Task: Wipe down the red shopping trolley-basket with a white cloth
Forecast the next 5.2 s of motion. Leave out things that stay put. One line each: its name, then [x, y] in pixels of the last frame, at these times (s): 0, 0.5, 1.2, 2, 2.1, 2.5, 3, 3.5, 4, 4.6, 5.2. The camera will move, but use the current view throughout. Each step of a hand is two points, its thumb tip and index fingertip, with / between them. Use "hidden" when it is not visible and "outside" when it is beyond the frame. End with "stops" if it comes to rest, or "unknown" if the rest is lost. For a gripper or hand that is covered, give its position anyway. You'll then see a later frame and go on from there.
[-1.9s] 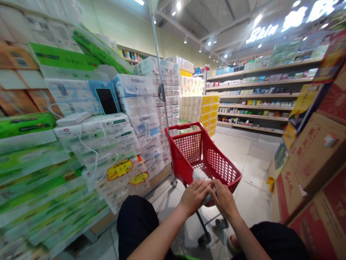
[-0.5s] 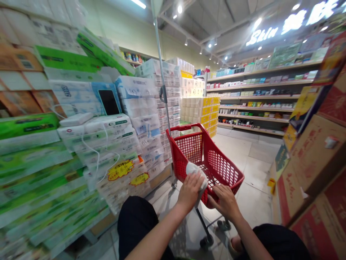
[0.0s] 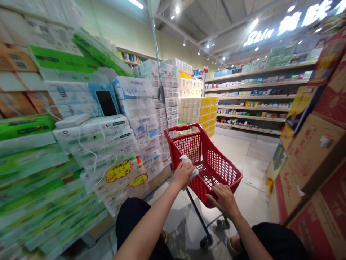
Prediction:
red shopping trolley: [202, 161] [200, 164] [187, 169] [186, 168] [187, 168] [186, 168] [187, 168] [187, 167] [186, 167] [184, 167] [187, 166]
white cloth: [189, 168] [196, 178] [195, 181] [196, 182] [197, 181] [176, 170] [198, 181] [174, 167] [196, 181] [169, 168] [194, 179]
left hand: [193, 172]/[197, 169] [212, 190]/[208, 181] [207, 191]/[210, 185] [216, 194]/[214, 186] [213, 194]/[214, 186] [188, 177]/[189, 172] [215, 193]/[216, 183] [183, 174]/[185, 168] [212, 195]/[214, 185] [181, 177]/[183, 169] [211, 192]/[212, 183]
right hand: [209, 193]/[212, 194] [217, 196]/[222, 199] [212, 194]/[214, 193] [215, 191]/[214, 191] [213, 192]/[214, 191] [208, 190]/[213, 191] [215, 190]/[214, 189] [209, 189]/[214, 191] [214, 191]/[213, 190] [208, 190]/[213, 191] [214, 191]/[212, 190]

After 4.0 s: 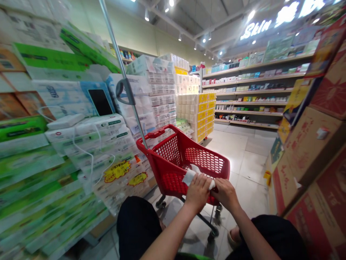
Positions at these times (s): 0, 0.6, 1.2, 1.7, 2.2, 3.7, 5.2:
red shopping trolley: [184, 164] [183, 165] [185, 164] [191, 160] [195, 159] [199, 159] [196, 159]
white cloth: [195, 178] [167, 166] [193, 176] [188, 175] [182, 178] [185, 182] [184, 188]
left hand: [211, 191]/[213, 181] [180, 174]/[182, 167] [210, 188]/[211, 179] [198, 185]/[200, 180] [194, 190]/[198, 182] [204, 185]/[203, 186] [186, 183]/[188, 181]
right hand: [213, 187]/[212, 186] [207, 186]/[211, 187] [213, 187]/[211, 186] [208, 196]/[205, 181] [207, 189]/[212, 187] [206, 188]/[205, 189] [198, 189]/[203, 188]

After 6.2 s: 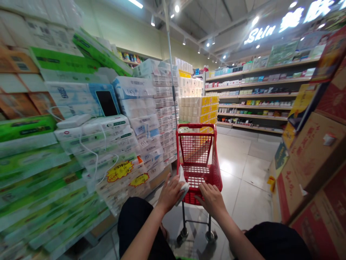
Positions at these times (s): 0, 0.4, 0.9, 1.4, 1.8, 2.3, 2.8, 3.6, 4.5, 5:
white cloth: [182, 184] [183, 181] [195, 181] [177, 182] [193, 184] [176, 181] [195, 188] [213, 189] [210, 187] [203, 188]
left hand: [184, 190]/[185, 185] [185, 186]/[187, 183] [204, 193]/[204, 186] [185, 189]/[186, 183] [201, 195]/[201, 187] [181, 190]/[183, 183] [197, 197]/[198, 180] [200, 192]/[199, 186] [197, 192]/[198, 183] [194, 191]/[193, 182]
right hand: [197, 195]/[199, 189] [209, 190]/[212, 189] [206, 190]/[205, 190] [198, 192]/[200, 191] [204, 192]/[203, 192] [198, 194]/[199, 187] [198, 193]/[196, 180] [217, 191]/[213, 183] [212, 188]/[210, 185] [206, 193]/[200, 182]

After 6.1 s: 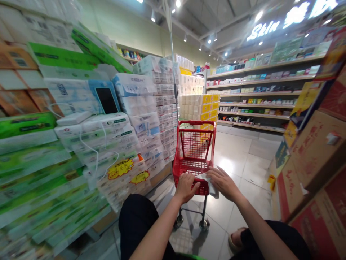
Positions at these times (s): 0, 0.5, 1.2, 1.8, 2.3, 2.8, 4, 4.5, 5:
red shopping trolley: [194, 157] [194, 157] [193, 158] [192, 159] [192, 159] [199, 159] [209, 159] stops
white cloth: [210, 183] [208, 181] [205, 184] [204, 174] [204, 179] [198, 185] [193, 174] [204, 170] [206, 169]
left hand: [199, 183]/[196, 182] [196, 182]/[193, 184] [195, 184]/[192, 186] [194, 184]/[192, 187] [190, 185]/[187, 188] [182, 176]/[179, 182] [195, 180]/[192, 176] stops
right hand: [213, 182]/[207, 178] [209, 175]/[204, 176] [206, 179]/[202, 177] [209, 172]/[204, 171] [204, 173]/[201, 175] [195, 179]/[195, 181] [197, 175]/[193, 169] [208, 169]/[204, 162] [212, 166]/[207, 159]

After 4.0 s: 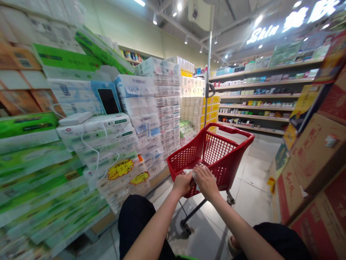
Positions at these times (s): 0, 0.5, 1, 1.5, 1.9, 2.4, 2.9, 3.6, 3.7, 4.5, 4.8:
white cloth: [193, 176] [204, 171] [206, 171] [197, 180] [203, 172] [207, 171] [199, 179] [194, 186] [203, 181] [211, 174] [199, 177]
left hand: [194, 181]/[192, 178] [194, 181]/[191, 178] [193, 182]/[190, 179] [190, 184]/[188, 180] [192, 183]/[189, 180] [194, 182]/[191, 180] [195, 186]/[194, 177] [193, 188]/[191, 175] [195, 188]/[191, 175] [194, 186]/[189, 175] [196, 184]/[193, 179]
right hand: [197, 176]/[193, 170] [207, 170]/[203, 163] [211, 167]/[206, 161] [197, 175]/[195, 173] [206, 172]/[203, 166] [211, 170]/[210, 161] [204, 177]/[200, 171] [197, 184]/[192, 180] [207, 178]/[202, 174] [212, 170]/[209, 168] [200, 175]/[197, 172]

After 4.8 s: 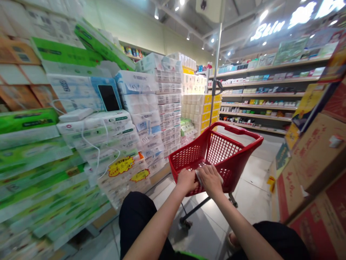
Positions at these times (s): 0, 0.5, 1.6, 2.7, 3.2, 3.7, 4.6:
red shopping trolley: [212, 159] [210, 161] [207, 164] stops
white cloth: [200, 176] [211, 169] [200, 173] [216, 166] [198, 174] [198, 172] [192, 171]
left hand: [196, 183]/[193, 177] [192, 177]/[188, 175] [192, 177]/[189, 176] [192, 179]/[190, 176] [192, 180]/[191, 176] stops
right hand: [200, 174]/[197, 170] [215, 167]/[211, 163] [207, 172]/[201, 166] [225, 166]/[220, 158] [204, 177]/[200, 166] [202, 176]/[201, 165] [197, 181]/[194, 168]

